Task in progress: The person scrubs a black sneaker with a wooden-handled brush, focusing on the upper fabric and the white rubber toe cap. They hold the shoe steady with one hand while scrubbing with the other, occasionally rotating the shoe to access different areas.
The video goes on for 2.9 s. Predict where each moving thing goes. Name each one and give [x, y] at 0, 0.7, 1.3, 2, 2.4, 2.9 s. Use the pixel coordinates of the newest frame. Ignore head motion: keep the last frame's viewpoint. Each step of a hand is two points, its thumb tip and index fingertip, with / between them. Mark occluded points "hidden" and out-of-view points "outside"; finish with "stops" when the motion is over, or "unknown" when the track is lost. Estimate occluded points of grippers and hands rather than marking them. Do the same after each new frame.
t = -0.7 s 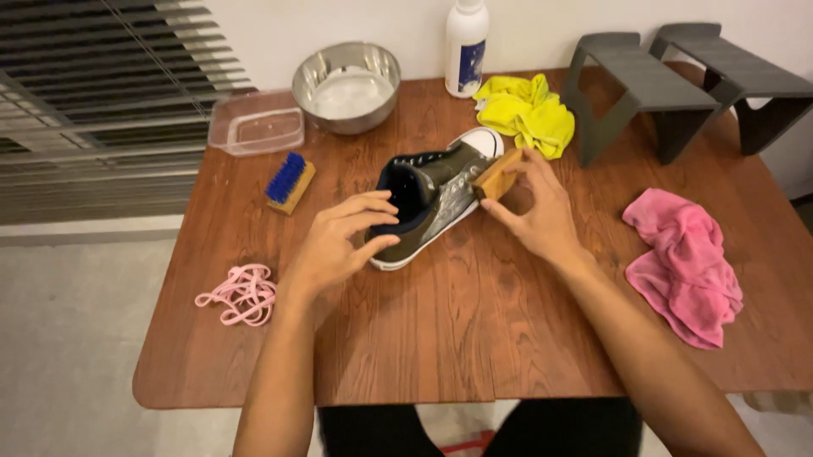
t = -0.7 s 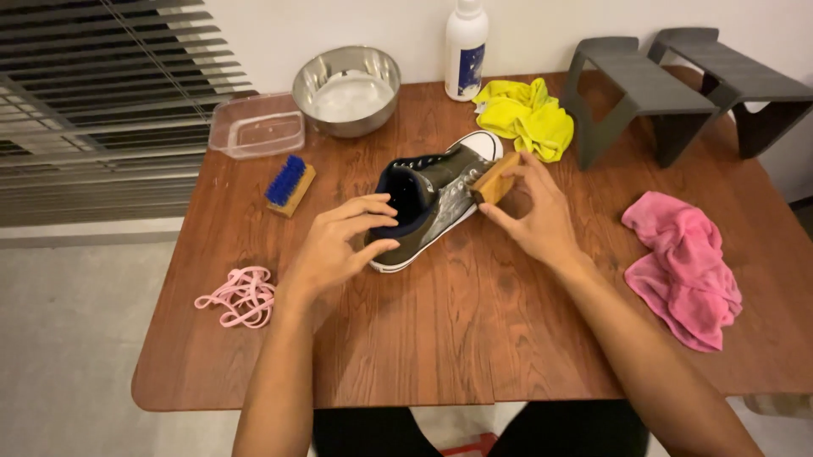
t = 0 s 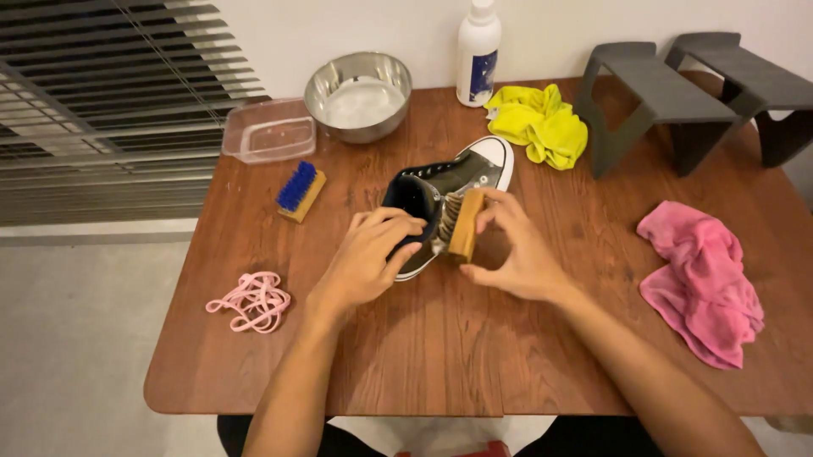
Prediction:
wooden brush with brown bristles: [462, 223] [479, 212] [463, 227] [481, 210] [520, 179] [510, 185]
left hand: [416, 244]/[425, 234] [417, 247]/[429, 240] [419, 247]/[431, 240] [420, 246]/[429, 242] [421, 253]/[430, 249] [420, 253]/[430, 252]
right hand: [459, 274]/[479, 230] [471, 258]/[494, 222] [464, 275]/[483, 240] [480, 258]/[495, 224] [508, 212]/[530, 184] [505, 223]/[516, 204]

